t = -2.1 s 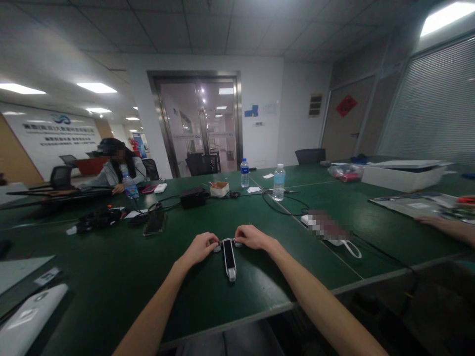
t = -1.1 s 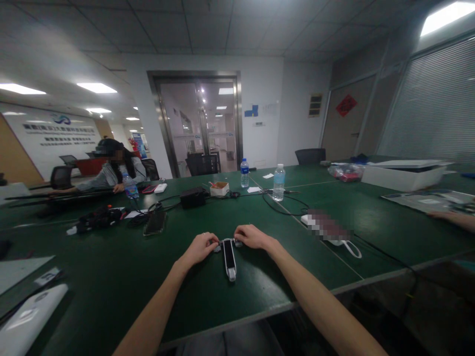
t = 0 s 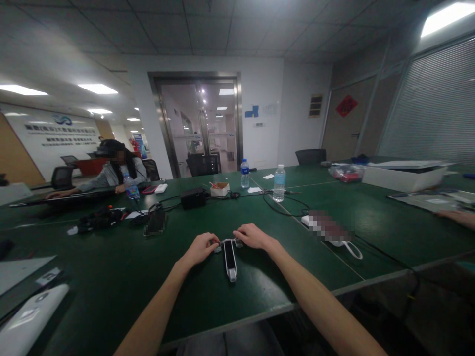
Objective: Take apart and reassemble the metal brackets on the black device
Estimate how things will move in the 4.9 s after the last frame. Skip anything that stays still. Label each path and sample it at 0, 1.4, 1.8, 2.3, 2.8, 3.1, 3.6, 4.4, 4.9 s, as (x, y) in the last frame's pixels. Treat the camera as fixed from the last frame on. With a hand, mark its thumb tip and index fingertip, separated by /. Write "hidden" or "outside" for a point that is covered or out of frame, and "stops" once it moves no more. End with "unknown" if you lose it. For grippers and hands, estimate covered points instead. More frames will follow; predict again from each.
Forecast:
right hand: (233, 233)/(239, 242) (235, 241)/(237, 242) stops

